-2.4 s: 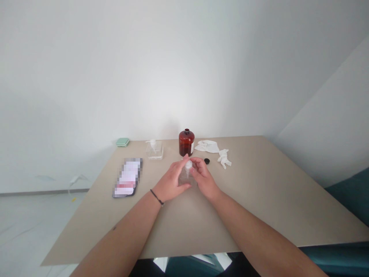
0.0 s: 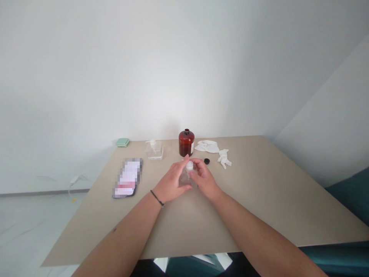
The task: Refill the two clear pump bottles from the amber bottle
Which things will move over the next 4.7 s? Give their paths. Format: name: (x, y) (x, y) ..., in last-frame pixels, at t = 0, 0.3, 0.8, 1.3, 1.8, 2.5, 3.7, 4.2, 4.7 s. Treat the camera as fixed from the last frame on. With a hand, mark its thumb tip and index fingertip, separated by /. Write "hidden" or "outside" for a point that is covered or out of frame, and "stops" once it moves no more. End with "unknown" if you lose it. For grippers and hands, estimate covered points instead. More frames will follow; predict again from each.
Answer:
white pump head with tube: (190, 166) (190, 166) (191, 166) (192, 166) (195, 165) (203, 162) (202, 164) (205, 162) (215, 158)
right hand: (190, 170)/(189, 162) (189, 169)/(189, 163) (190, 169)/(189, 164) (190, 169)/(188, 164) (193, 167)/(191, 162) (203, 162)/(201, 160) (200, 167)/(200, 164) (203, 163)/(203, 161) (217, 156)/(214, 155)

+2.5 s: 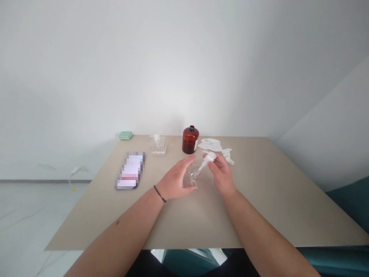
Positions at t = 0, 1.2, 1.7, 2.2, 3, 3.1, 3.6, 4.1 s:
white pump head with tube: (208, 159) (207, 162) (210, 160) (221, 157) (211, 144) stops
right hand: (208, 160)/(206, 157) (205, 165)/(204, 161) (208, 161)/(208, 159) (222, 154)/(219, 153) (216, 148)/(210, 146) (217, 149)/(211, 148) (226, 146)/(219, 142) (222, 156)/(221, 150)

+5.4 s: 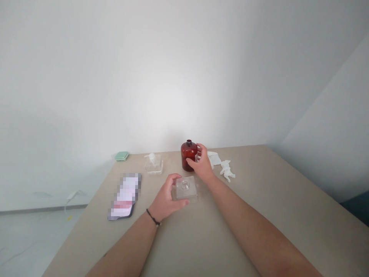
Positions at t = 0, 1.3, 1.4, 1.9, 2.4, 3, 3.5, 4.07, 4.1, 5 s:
amber bottle: (189, 156) (208, 175) (206, 175) (202, 178) stops
right hand: (187, 159)/(196, 144) (211, 183)/(207, 164) (211, 183)/(204, 165) (209, 185)/(198, 170) (209, 186)/(197, 171) (209, 187)/(198, 171) (206, 188)/(199, 171) (207, 186)/(196, 173) (207, 186)/(196, 173) (208, 181)/(193, 174)

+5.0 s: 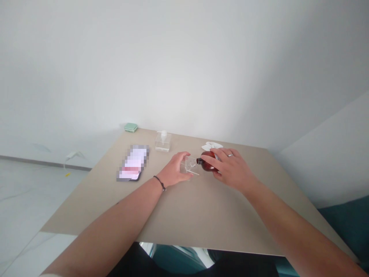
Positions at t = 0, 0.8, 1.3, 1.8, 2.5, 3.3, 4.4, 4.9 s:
right hand: (215, 167)/(203, 157) (216, 164)/(201, 157) (215, 164)/(201, 157) (216, 164)/(200, 157) (216, 163)/(199, 157) (216, 162)/(199, 157) (214, 161)/(198, 157) (212, 160)/(197, 157)

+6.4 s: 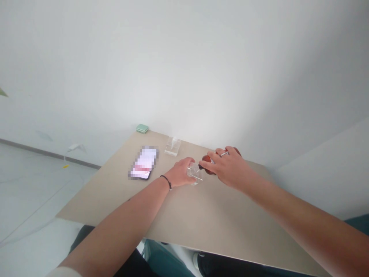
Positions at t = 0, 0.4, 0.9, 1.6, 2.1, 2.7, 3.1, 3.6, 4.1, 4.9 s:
amber bottle: (214, 162) (213, 161) (211, 159) (210, 156) (211, 154) (212, 152) (211, 151) (211, 151) (211, 155) (212, 167)
right hand: (216, 165)/(205, 164) (214, 165)/(204, 164) (210, 165)/(199, 161) (205, 164)/(196, 160) (205, 164)/(195, 161) (202, 165)/(195, 163) (204, 166)/(196, 163) (204, 165)/(195, 162) (205, 163)/(196, 161) (213, 173)/(202, 161)

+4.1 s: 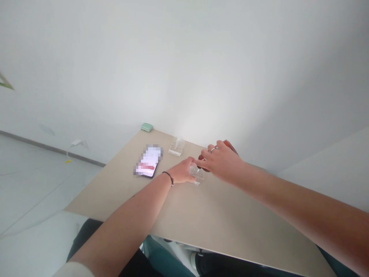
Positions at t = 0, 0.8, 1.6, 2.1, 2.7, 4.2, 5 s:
clear square bottle: (197, 174) (195, 174) (194, 173) (194, 173) (193, 173) (206, 187) (202, 176)
amber bottle: (216, 157) (215, 169) (216, 152) (213, 155) stops
crumpled white tissue: hidden hidden (235, 173) (235, 173) (233, 172) (216, 180) (213, 171)
left hand: (196, 181)/(197, 165) (195, 180)/(196, 164) (193, 180)/(194, 164) (193, 180)/(193, 164) (192, 180)/(192, 165) (207, 195)/(206, 170) (204, 183)/(199, 163)
right hand: (208, 164)/(200, 162) (215, 174)/(205, 162) (208, 152)/(223, 141) (206, 156)/(221, 145) (230, 171)/(226, 168) (217, 177)/(210, 179) (211, 174)/(206, 172)

